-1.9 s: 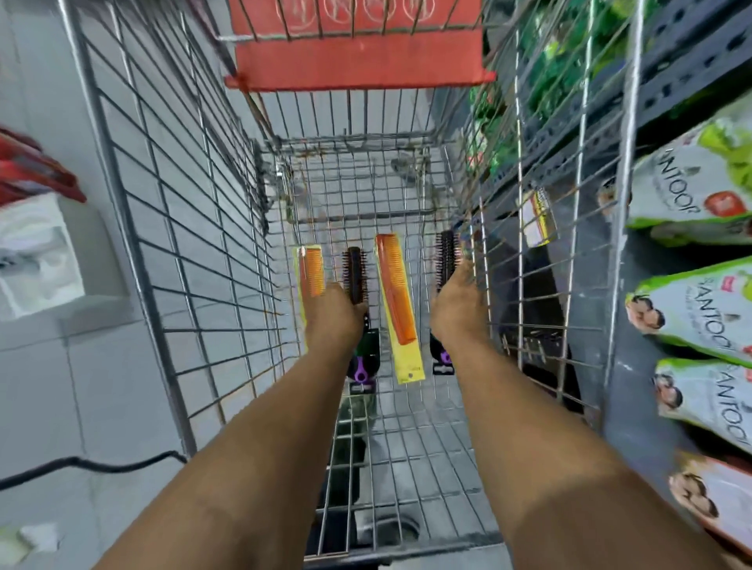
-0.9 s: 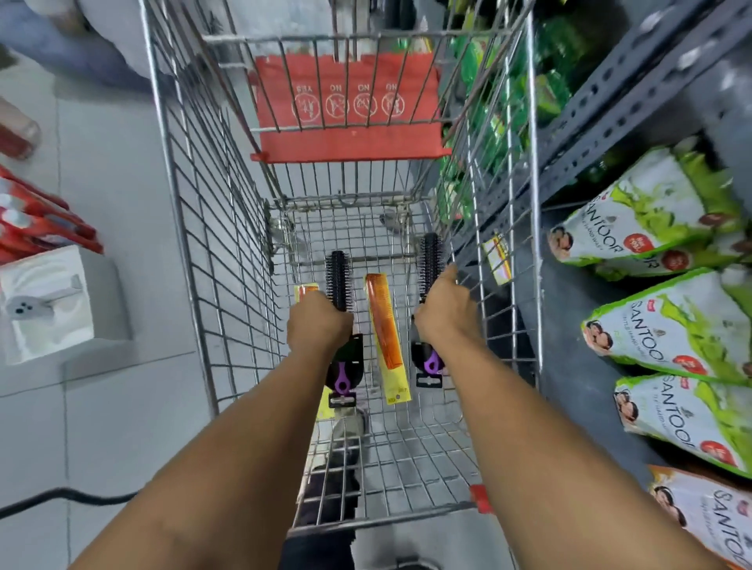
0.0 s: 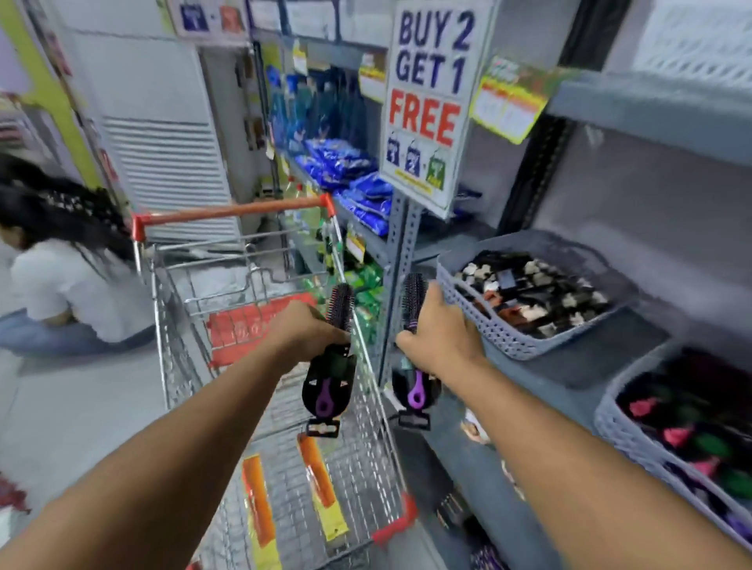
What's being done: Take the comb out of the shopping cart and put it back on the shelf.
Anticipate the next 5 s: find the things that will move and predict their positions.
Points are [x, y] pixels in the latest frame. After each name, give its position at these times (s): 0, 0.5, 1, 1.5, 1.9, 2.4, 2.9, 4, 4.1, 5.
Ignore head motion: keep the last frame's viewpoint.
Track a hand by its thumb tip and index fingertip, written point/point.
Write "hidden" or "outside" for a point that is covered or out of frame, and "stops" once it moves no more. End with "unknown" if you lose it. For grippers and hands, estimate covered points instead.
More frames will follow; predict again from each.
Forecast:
black and purple round hairbrush: [331, 356] [483, 323] [605, 331] [704, 379] [701, 403] [674, 414] [681, 405] stops
black and purple round hairbrush: [414, 353] [567, 357] [702, 371] outside outside outside outside hidden hidden hidden
left hand: [352, 339]/[332, 344] [503, 309]/[480, 304] [626, 325]/[606, 308] [737, 380]/[710, 356] [736, 404]/[714, 384] [714, 421]/[676, 396] [694, 370]/[685, 373] [232, 390]/[232, 388] [237, 410]/[238, 409] [256, 508]/[248, 513]
right hand: [402, 328]/[436, 281] [553, 329]/[607, 275] [697, 342]/outside outside outside [751, 448]/outside outside [302, 379]/[311, 345] [301, 397]/[307, 370] [316, 482]/[334, 460]

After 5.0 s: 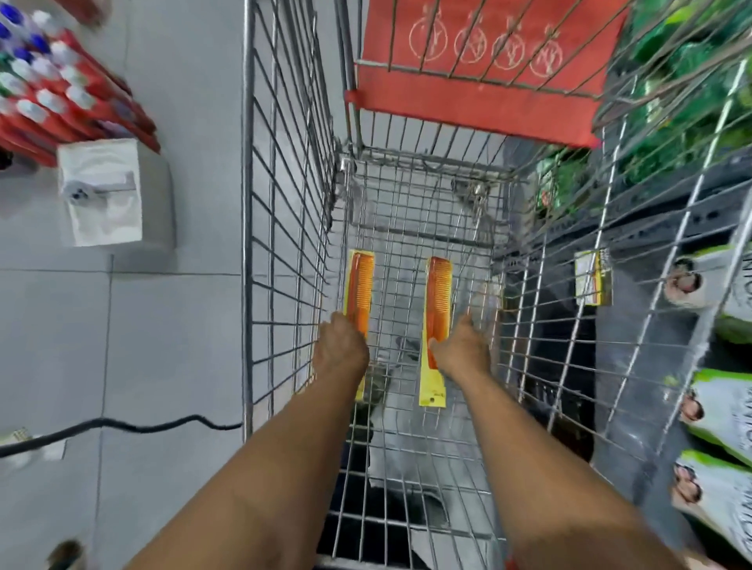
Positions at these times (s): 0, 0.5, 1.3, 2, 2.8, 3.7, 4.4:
orange comb in yellow pack: [357, 323] [357, 320] [408, 302] outside hidden hidden outside
orange comb in yellow pack: [436, 331] [440, 331] [529, 352] hidden hidden hidden outside
left hand: [354, 332]/[344, 328] [350, 332]/[344, 329] [418, 311]/[419, 307] unknown
right hand: [433, 341]/[464, 322] [443, 340]/[460, 326] [539, 350]/[534, 361] unknown

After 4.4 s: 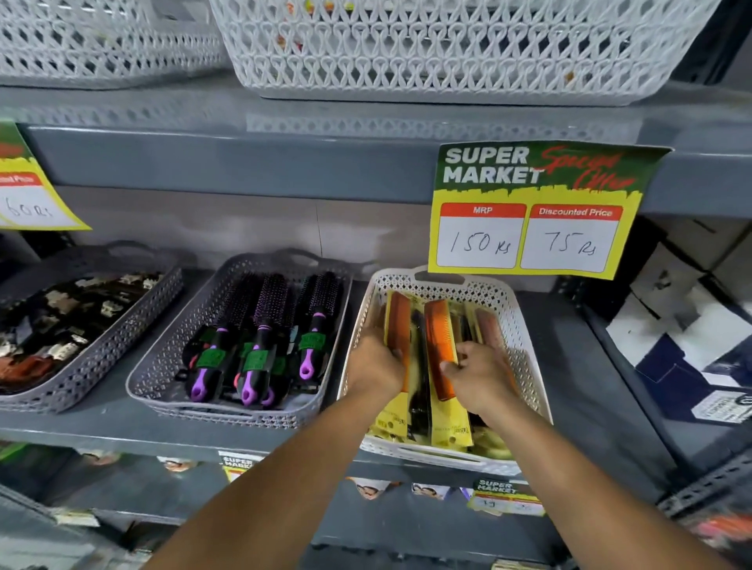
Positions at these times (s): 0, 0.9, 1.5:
left hand: [395, 350]/[385, 323] [404, 350]/[378, 337] [403, 351]/[382, 336]
right hand: [442, 359]/[458, 340] [451, 383]/[443, 373] [455, 363]/[450, 348]

